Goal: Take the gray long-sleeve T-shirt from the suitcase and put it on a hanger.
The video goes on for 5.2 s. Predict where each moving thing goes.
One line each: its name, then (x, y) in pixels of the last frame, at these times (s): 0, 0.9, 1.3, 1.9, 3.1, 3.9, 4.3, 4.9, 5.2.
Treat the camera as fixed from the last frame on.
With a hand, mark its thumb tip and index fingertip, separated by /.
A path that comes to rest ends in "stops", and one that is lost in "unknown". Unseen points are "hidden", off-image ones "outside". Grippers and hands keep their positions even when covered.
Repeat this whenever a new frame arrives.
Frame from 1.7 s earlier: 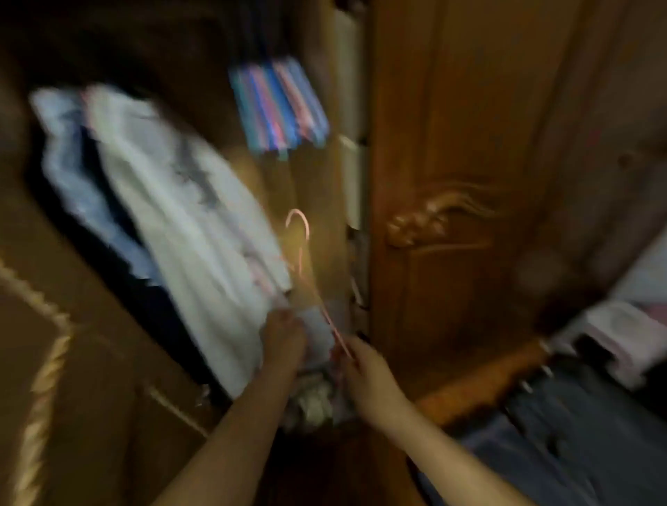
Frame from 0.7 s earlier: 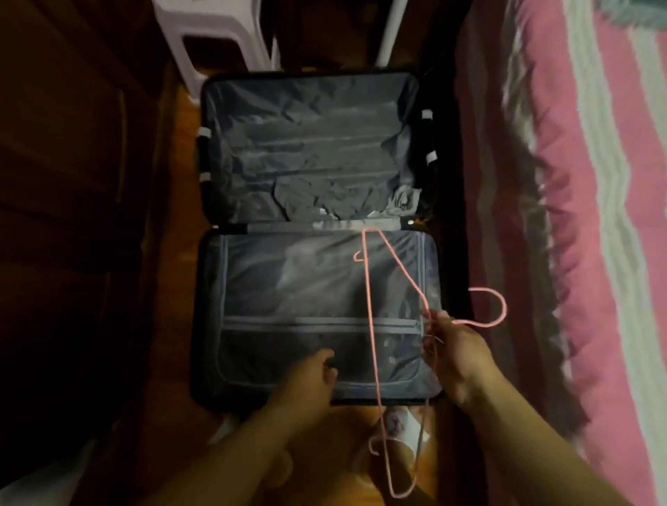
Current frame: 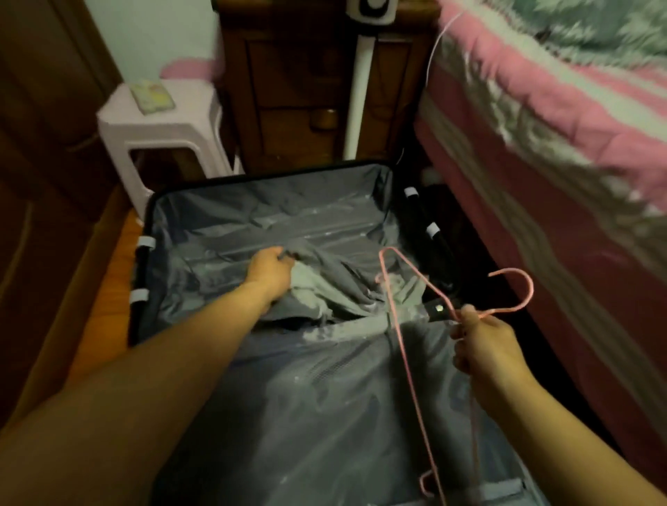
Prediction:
pink hanger: (438, 334) (415, 443) (505, 401) (487, 385) (385, 351) (406, 339) (495, 356) (467, 352) (422, 325)
gray long-sleeve T-shirt: (339, 287) (297, 385) (322, 398) (321, 407) (240, 385) (234, 423) (291, 415) (278, 414) (261, 440)
left hand: (290, 257)/(295, 259) (265, 286)/(291, 272) (291, 444)/(282, 383) (267, 363)/(269, 371) (175, 256)/(191, 255) (182, 276)/(185, 253) (296, 424)/(309, 374) (260, 330)/(251, 323) (223, 381)/(226, 372)
right hand: (465, 304)/(450, 317) (356, 361)/(354, 369) (456, 356)/(444, 341) (457, 339)/(443, 324) (329, 345)/(340, 323) (371, 307)/(374, 285) (459, 297)/(436, 296) (438, 290)/(426, 279) (427, 303)/(425, 325)

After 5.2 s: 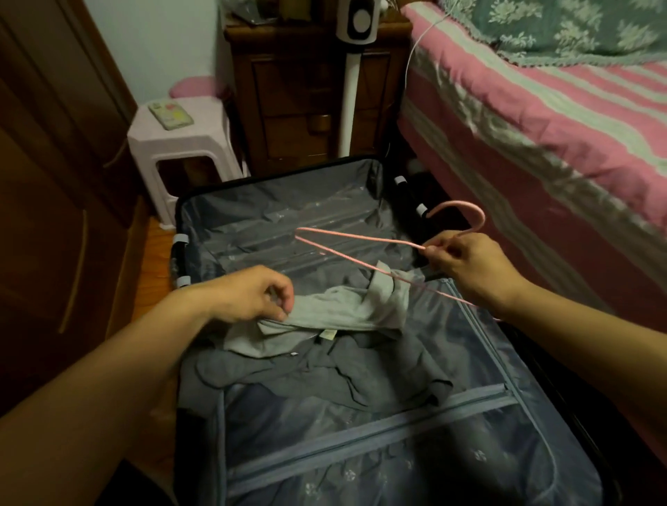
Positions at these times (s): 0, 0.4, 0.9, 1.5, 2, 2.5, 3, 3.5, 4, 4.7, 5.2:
pink hanger: (422, 263) (414, 277) (420, 257) (414, 219) (397, 240) (359, 249) (245, 178) (211, 205) (207, 185) (275, 207) (312, 208)
gray long-sleeve T-shirt: (323, 344) (320, 341) (320, 333) (297, 318) (293, 335) (311, 356) (252, 331) (263, 321) (284, 301) (296, 313) (321, 326)
left hand: (282, 322)/(286, 313) (252, 272)/(279, 264) (267, 274)/(283, 219) (268, 232)/(282, 212) (268, 240)/(275, 241) (327, 266)/(321, 267) (229, 192)/(239, 213) (187, 219)/(197, 198) (187, 200)/(193, 185) (255, 218)/(264, 209) (281, 219)/(288, 206)
right hand: (424, 248)/(424, 262) (421, 255)/(417, 270) (435, 230)/(430, 244) (437, 198)/(431, 213) (414, 215)/(417, 233) (336, 245)/(343, 253) (348, 306)/(326, 280) (419, 242)/(420, 236) (425, 230)/(416, 221) (365, 174)/(345, 128) (402, 216)/(417, 224)

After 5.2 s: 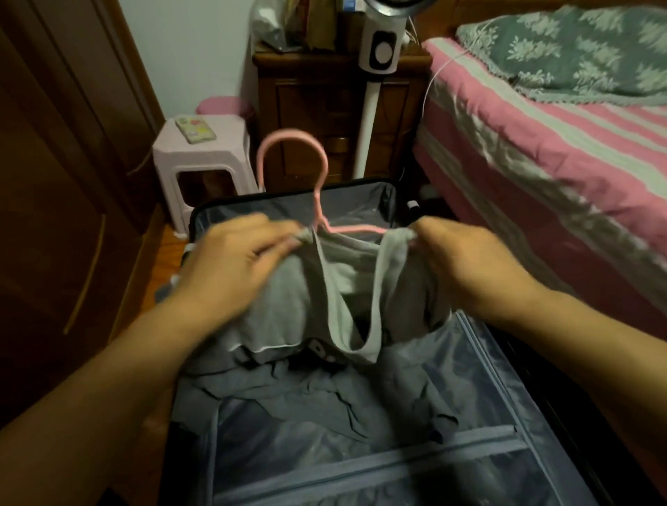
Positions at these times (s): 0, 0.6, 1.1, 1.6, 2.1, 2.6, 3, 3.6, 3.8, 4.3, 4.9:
pink hanger: (323, 227) (345, 228) hidden hidden hidden hidden hidden hidden hidden hidden hidden
gray long-sleeve T-shirt: (323, 349) (360, 310) hidden hidden hidden hidden hidden hidden hidden hidden hidden
left hand: (291, 236)/(299, 224) (254, 215)/(262, 222) unknown
right hand: (414, 241)/(429, 250) (440, 248)/(429, 270) unknown

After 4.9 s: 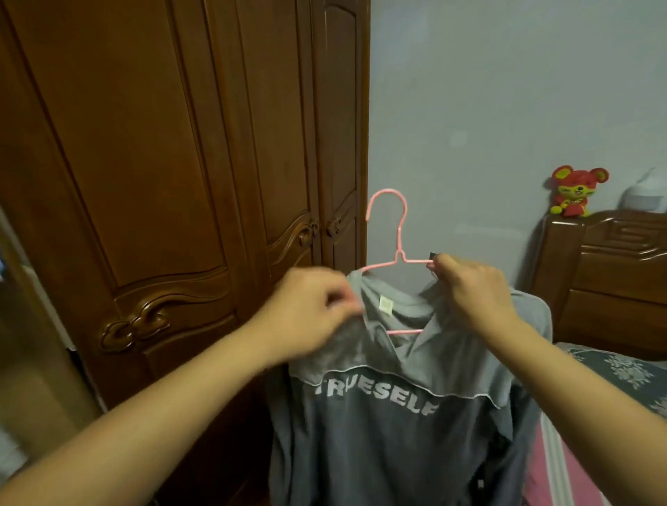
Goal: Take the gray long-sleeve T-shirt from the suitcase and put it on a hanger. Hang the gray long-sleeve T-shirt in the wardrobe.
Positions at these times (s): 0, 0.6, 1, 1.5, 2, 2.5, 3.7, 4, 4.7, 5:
pink hanger: (400, 263) (433, 229) (392, 258) (327, 300) (267, 284) (279, 294) (166, 313) (53, 358) outside outside
gray long-sleeve T-shirt: (401, 402) (391, 378) (382, 410) (323, 453) (210, 469) (287, 466) (236, 480) (160, 494) outside outside
left hand: (359, 301)/(360, 303) (265, 247)/(274, 256) (318, 279)/(315, 288) (243, 338)/(225, 342) (81, 357)/(102, 322) (21, 373)/(36, 378) outside outside outside outside
right hand: (433, 268)/(443, 273) (464, 239)/(466, 242) (421, 260)/(434, 270) (358, 297)/(356, 294) (303, 286)/(301, 274) (319, 289)/(311, 280) (207, 308)/(214, 324) (98, 350)/(107, 365) outside outside

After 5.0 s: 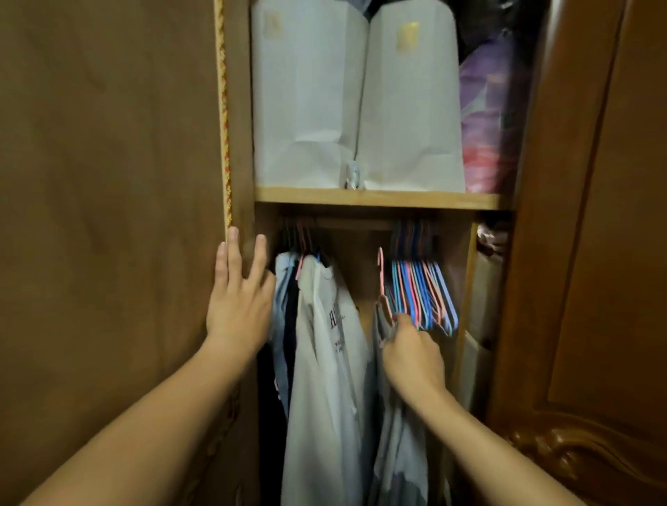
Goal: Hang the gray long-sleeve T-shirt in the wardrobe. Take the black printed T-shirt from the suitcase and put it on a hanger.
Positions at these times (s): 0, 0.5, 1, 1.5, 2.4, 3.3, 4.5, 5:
pink hanger: (384, 296) (366, 265) (323, 263) (325, 262) (325, 262) hidden hidden hidden
gray long-sleeve T-shirt: (398, 428) (373, 381) (360, 372) (348, 378) (348, 378) hidden hidden hidden
turquoise hanger: hidden hidden (391, 289) (388, 272) (369, 292) outside outside outside
left hand: (266, 300)/(260, 278) (260, 277)/(251, 263) (269, 284)/(254, 265) (268, 285)/(252, 267) (273, 286)/(263, 276) unknown
right hand: (394, 338)/(395, 318) (371, 296)/(374, 281) (311, 297)/(310, 296) (400, 289)/(401, 281) (388, 325)/(387, 324) outside unknown

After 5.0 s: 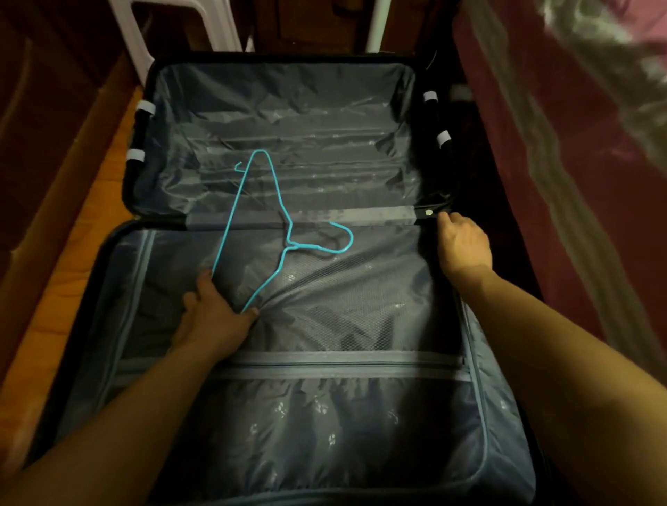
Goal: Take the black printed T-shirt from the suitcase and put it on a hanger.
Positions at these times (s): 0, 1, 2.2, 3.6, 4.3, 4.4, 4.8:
turquoise hanger: (266, 248) (285, 274) (44, 267) (36, 260) (75, 167) (60, 129) (38, 134)
gray zippered suitcase divider flap: (292, 360) (292, 360) (292, 360) (292, 360) (306, 340) (315, 288) (251, 188)
left hand: (257, 310)/(204, 270) (258, 322)/(221, 287) (14, 343)/outside (65, 302)/(68, 306) (88, 243)/(67, 222) (64, 221)/(42, 199) (77, 203)/(57, 194)
right hand: (453, 239)/(448, 228) (469, 352)/(466, 349) outside (146, 231)/(147, 216) (262, 342)/(250, 321) (273, 221)/(277, 215) (268, 190)/(253, 142)

